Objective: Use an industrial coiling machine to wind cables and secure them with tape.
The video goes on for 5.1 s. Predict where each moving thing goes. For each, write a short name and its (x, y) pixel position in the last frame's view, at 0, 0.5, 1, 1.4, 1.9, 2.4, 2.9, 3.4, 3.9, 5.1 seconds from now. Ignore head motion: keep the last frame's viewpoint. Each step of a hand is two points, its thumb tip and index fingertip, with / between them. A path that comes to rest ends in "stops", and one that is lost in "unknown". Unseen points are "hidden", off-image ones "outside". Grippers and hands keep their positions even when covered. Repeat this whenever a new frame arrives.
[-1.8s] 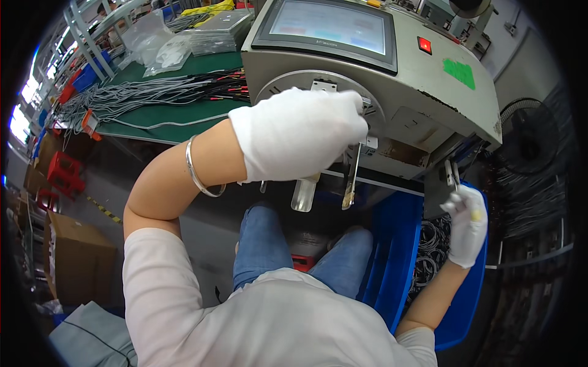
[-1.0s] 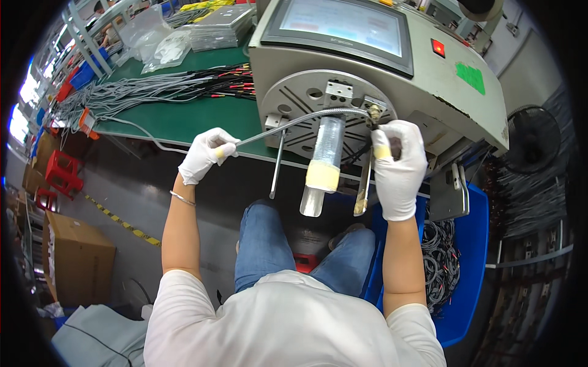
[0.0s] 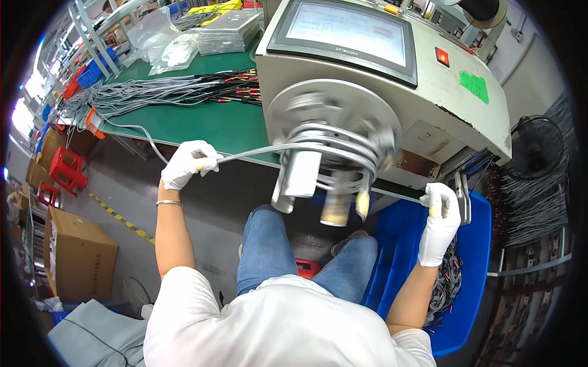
grey braided cable with red and black plugs: (317, 147) (325, 159) (327, 168) (324, 169) (327, 169) (333, 255) (340, 261) (341, 250) (372, 274) (464, 241)
left hand: (214, 164)/(214, 161) (217, 177)/(219, 173) (215, 182)/(216, 180) (254, 182)/(259, 171) (316, 197)/(313, 170) (318, 246)/(309, 244) (334, 252)/(328, 252) (347, 240)/(333, 244) (375, 250)/(365, 251) (461, 224)/(465, 209)
right hand: (435, 190)/(431, 186) (436, 193)/(432, 188) (435, 190)/(429, 187) (428, 189)/(421, 186) (389, 161)/(390, 132) (339, 254)/(354, 236) (341, 260)/(345, 258) (351, 234)/(350, 243) (375, 255)/(380, 237) (471, 207)/(469, 208)

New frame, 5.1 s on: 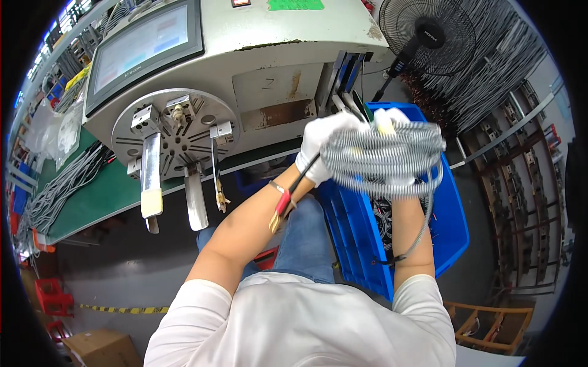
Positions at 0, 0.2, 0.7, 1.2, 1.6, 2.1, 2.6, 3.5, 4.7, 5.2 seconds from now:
grey braided cable with red and black plugs: (384, 158) (372, 87) (365, 93) (358, 220) (342, 207) (324, 213) (317, 222) (327, 218) (324, 220) (341, 225)
left hand: (364, 144)/(359, 127) (351, 97)/(344, 90) (343, 91)/(330, 84) (318, 188)/(320, 162) (326, 224)/(325, 186) (305, 226)/(305, 218) (318, 239)/(305, 237) (319, 223)/(319, 237) (321, 242)/(311, 244) (341, 233)/(333, 227)
right hand: (375, 120)/(374, 122) (368, 92)/(370, 88) (360, 85)/(358, 79) (374, 157)/(372, 145) (354, 197)/(347, 183) (345, 196)/(337, 199) (323, 206)/(321, 218) (340, 182)/(327, 191) (325, 207)/(339, 212) (337, 216)/(324, 204)

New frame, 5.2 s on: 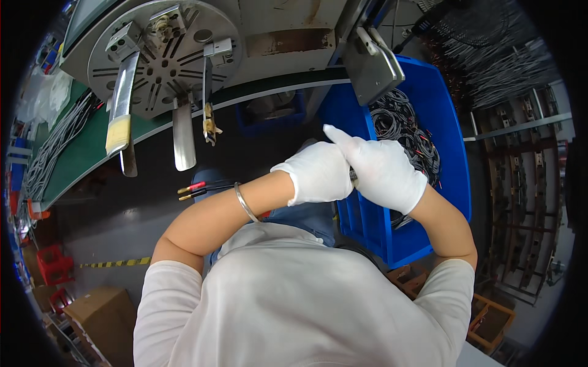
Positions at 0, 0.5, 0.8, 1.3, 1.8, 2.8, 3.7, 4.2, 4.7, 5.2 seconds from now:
grey braided cable with red and black plugs: (353, 176) (473, 131) (414, 19) (383, 14) (382, 9) (347, 190) (413, 183) hidden hidden hidden
left hand: (351, 185)/(343, 177) (397, 206)/(414, 193) (409, 48)/(398, 50) (355, 14)/(345, 10) (357, 18)/(348, 12) (337, 199)/(325, 181) (270, 170)/(267, 154) (87, 145)/(83, 142) (93, 118)/(89, 122) unknown
right hand: (349, 164)/(337, 148) (488, 129)/(484, 124) (447, 31)/(431, 23) (386, 17)/(383, 22) (388, 14)/(385, 18) (380, 199)/(364, 212) (429, 184)/(431, 175) (378, 159)/(380, 147) (375, 161)/(375, 152) (367, 153)/(367, 138)

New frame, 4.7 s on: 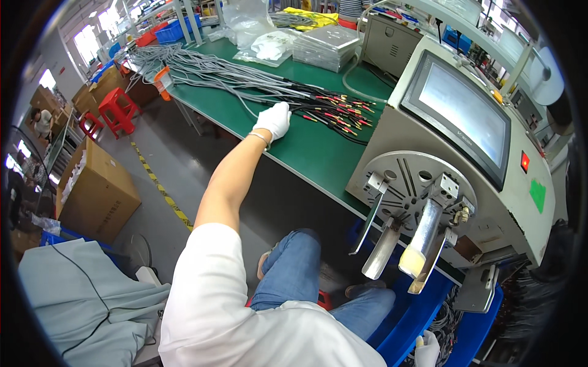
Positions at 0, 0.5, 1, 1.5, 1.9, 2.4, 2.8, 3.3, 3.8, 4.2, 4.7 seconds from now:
grey braided cable with red and black plugs: (250, 106) (258, 128) (372, 164) (444, 197) (388, 180) (377, 169) (390, 181) (396, 202) (395, 209) (398, 221) (409, 230)
left hand: (291, 113)/(284, 110) (469, 161)/(486, 154) (428, 242)/(441, 242) (436, 196)/(445, 191) (311, 168)/(312, 164) (297, 174)/(298, 170) (296, 180)/(296, 178) (295, 187)/(295, 187) (298, 201)/(300, 198) (326, 214)/(330, 210) (353, 255)/(385, 180)
right hand: (420, 338)/(424, 333) (423, 331)/(432, 322) (455, 310)/(465, 295) (445, 225)/(454, 228) (451, 224)/(455, 229) (469, 251)/(465, 251) (472, 258)/(466, 257) (473, 261)/(467, 259) (474, 263)/(467, 262) (472, 263)/(465, 262) (438, 254)/(473, 218)

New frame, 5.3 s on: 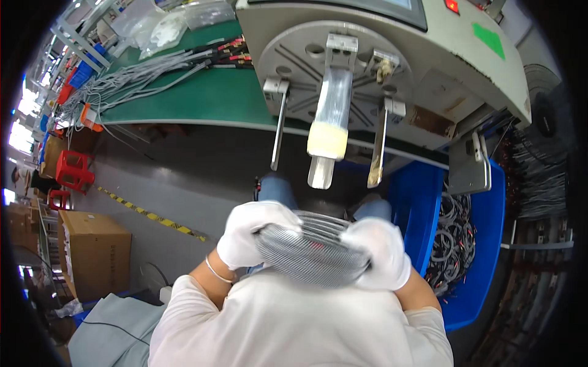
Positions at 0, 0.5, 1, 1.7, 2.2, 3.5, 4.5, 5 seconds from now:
grey braided cable with red and black plugs: (311, 248) (365, 236) (371, 234) (418, 266) (479, 260) (493, 133) (436, 222) (419, 232)
left hand: (294, 227)/(295, 211) (344, 238)/(344, 231) (361, 239)/(358, 234) (419, 246)/(419, 245) (476, 228)/(486, 197) (479, 125)/(471, 117) (420, 224)/(429, 209) (403, 246)/(400, 240)
right hand: (346, 253)/(346, 225) (364, 251)/(371, 244) (383, 216)/(384, 227) (417, 229)/(428, 207) (504, 194)/(495, 201) (477, 130)/(477, 125) (445, 231)/(446, 223) (442, 210)/(428, 212)

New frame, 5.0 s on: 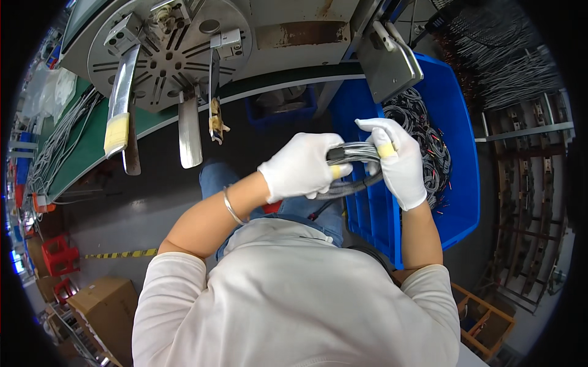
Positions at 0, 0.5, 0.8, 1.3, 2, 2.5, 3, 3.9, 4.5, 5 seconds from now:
grey braided cable with red and black plugs: (352, 163) (346, 168) (343, 169) (351, 158) (355, 153) (420, 160) (470, 98) (417, 23) (405, 23) (436, 144)
left hand: (340, 186)/(335, 180) (337, 169)/(327, 167) (333, 169)/(325, 173) (349, 180)/(331, 190) (354, 155)/(342, 162) (407, 154)/(415, 134) (439, 151)/(429, 137) (387, 21)/(379, 19) (376, 22)/(370, 14) (390, 177)/(381, 167)
right hand: (368, 128)/(354, 136) (346, 161)/(352, 153) (353, 186)/(357, 183) (359, 138)/(354, 130) (368, 142)/(359, 118) (417, 150)/(406, 129) (496, 113)/(484, 91) (406, 14)/(406, 21) (399, 15)/(398, 20) (472, 186)/(450, 190)

